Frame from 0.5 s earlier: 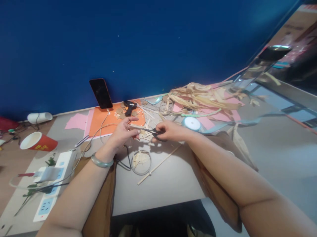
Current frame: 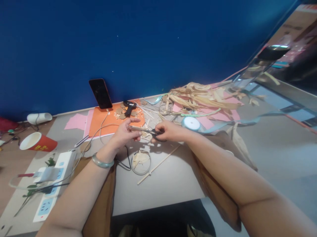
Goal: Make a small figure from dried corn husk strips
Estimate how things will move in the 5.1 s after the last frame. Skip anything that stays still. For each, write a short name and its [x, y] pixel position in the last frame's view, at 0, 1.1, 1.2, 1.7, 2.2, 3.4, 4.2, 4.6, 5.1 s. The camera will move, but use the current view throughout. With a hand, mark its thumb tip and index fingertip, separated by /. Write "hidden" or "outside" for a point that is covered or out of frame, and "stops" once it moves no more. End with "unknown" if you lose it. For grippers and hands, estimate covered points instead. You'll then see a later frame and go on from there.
black-handled scissors: [149, 132] [152, 121] [152, 121] [152, 121] [152, 121] [147, 127] stops
narrow corn husk strip: [136, 128] [142, 128] [142, 128] [141, 128] [128, 118] [131, 120] [131, 120] [131, 119] [134, 123]
left hand: [145, 133]/[140, 121] [146, 132]/[143, 121] [146, 131]/[144, 126] [148, 130]/[143, 130] [132, 119]/[130, 120] [135, 122]/[132, 122] [135, 122]/[131, 122] [134, 121]/[131, 122] [138, 124]/[136, 126]
right hand: [153, 141]/[163, 136] [148, 130]/[154, 130] [147, 130]/[153, 130] [147, 129]/[154, 130] [150, 133]/[158, 129] [150, 140]/[160, 134] [150, 138]/[160, 134] stops

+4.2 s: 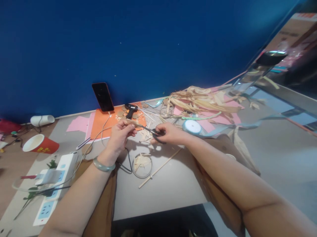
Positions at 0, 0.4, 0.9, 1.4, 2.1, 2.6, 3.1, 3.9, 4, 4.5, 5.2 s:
black-handled scissors: [149, 130] [149, 129] [149, 130] [150, 131] [152, 125] [149, 128] [152, 124] [147, 128] [147, 128] stops
narrow corn husk strip: [132, 122] [133, 122] [136, 125] [137, 127] [147, 131] [147, 132] [141, 128] [129, 120] stops
left hand: [136, 125]/[133, 125] [135, 123]/[133, 125] [140, 127]/[137, 129] [142, 129]/[139, 130] [147, 132]/[144, 133] [148, 133]/[146, 134] [142, 126]/[138, 130] [133, 121]/[128, 125] [133, 122]/[128, 125] [133, 122]/[130, 125] [133, 123]/[131, 125]
right hand: [151, 141]/[161, 137] [152, 138]/[162, 137] [152, 140]/[162, 137] [155, 139]/[164, 137] [150, 134]/[154, 135] [147, 137]/[155, 138] [150, 132]/[157, 133] [149, 140]/[161, 136] stops

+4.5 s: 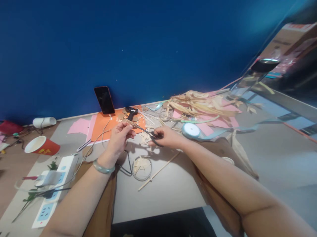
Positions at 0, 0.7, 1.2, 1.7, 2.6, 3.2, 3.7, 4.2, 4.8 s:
black-handled scissors: [148, 132] [149, 133] [149, 133] [149, 134] [150, 133] [150, 134] [156, 123] [158, 118] [152, 126]
narrow corn husk strip: [130, 122] [131, 123] [138, 130] [138, 131] [139, 132] [140, 134] [141, 134] hidden hidden
left hand: [133, 125]/[130, 127] [134, 126]/[132, 127] [138, 129]/[138, 130] [138, 129]/[138, 130] [139, 131]/[140, 131] [141, 132]/[141, 133] [144, 133]/[141, 136] [142, 143]/[146, 135] [130, 140]/[132, 138]
right hand: [149, 144]/[158, 141] [150, 142]/[159, 140] [150, 143]/[159, 141] [150, 144]/[160, 140] [152, 142]/[162, 140] [153, 143]/[162, 140] [153, 129]/[163, 131] [153, 124]/[160, 127] [147, 132]/[151, 135]

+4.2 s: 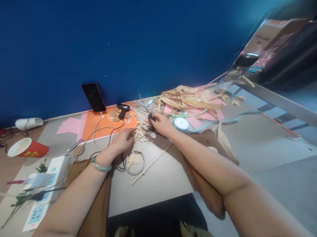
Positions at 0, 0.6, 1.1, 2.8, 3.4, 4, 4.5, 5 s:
black-handled scissors: [149, 114] [139, 124] [140, 124] [138, 108] [162, 109] [163, 116] stops
left hand: [134, 139]/[138, 131] [122, 137]/[124, 134] [132, 135]/[138, 131] [144, 148]/[143, 140] [142, 142]/[143, 136] [130, 133]/[133, 129] [127, 136]/[131, 132] [132, 136]/[136, 132]
right hand: [144, 120]/[151, 122] [139, 128]/[143, 130] [137, 130]/[140, 130] [151, 107]/[159, 111] [166, 112]/[171, 111] [167, 114]/[171, 113] [167, 113]/[171, 112] [163, 115]/[164, 115]

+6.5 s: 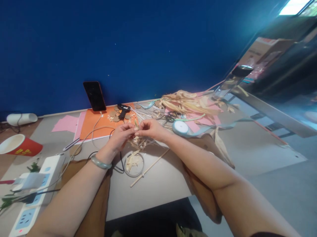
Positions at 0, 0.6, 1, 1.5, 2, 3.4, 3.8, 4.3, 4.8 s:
black-handled scissors: [169, 117] [169, 117] [169, 117] [166, 113] [164, 112] [144, 115] [142, 116] [145, 115] [145, 115]
wide yellowish corn husk piece: [136, 125] [135, 126] [134, 126] [130, 124] [126, 124] [133, 127] [126, 123] [134, 127] [135, 130]
left hand: [139, 128]/[134, 130] [139, 128]/[136, 129] [138, 128]/[136, 128] [137, 127]/[133, 125] [134, 124]/[131, 127] [140, 130]/[138, 128] [132, 122]/[127, 123] [134, 123]/[130, 125] [136, 126]/[133, 126]
right hand: [135, 134]/[141, 131] [137, 129]/[143, 133] [138, 126]/[142, 132] [171, 115]/[171, 113] [169, 115]/[170, 113] [137, 129]/[144, 122] [136, 130]/[143, 123] [137, 128]/[144, 122] [138, 128]/[145, 122]

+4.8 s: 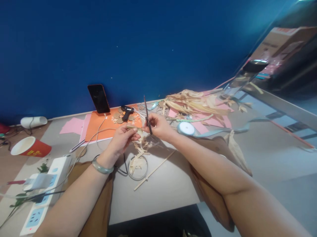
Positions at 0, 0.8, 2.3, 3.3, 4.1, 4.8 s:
black-handled scissors: [148, 117] [143, 124] [143, 126] [146, 125] [146, 128] [147, 129]
wide yellowish corn husk piece: [138, 132] [122, 121] [125, 122] [129, 124] [134, 129] [139, 132]
left hand: [139, 129]/[136, 128] [129, 121]/[125, 121] [131, 123]/[129, 123] [132, 124]/[130, 124] [136, 127]/[133, 128] [138, 129]/[136, 129]
right hand: [141, 130]/[148, 124] [147, 137]/[153, 128] [147, 136]/[154, 128] [150, 132]/[156, 128] [151, 132]/[155, 129] [149, 135]/[155, 131]

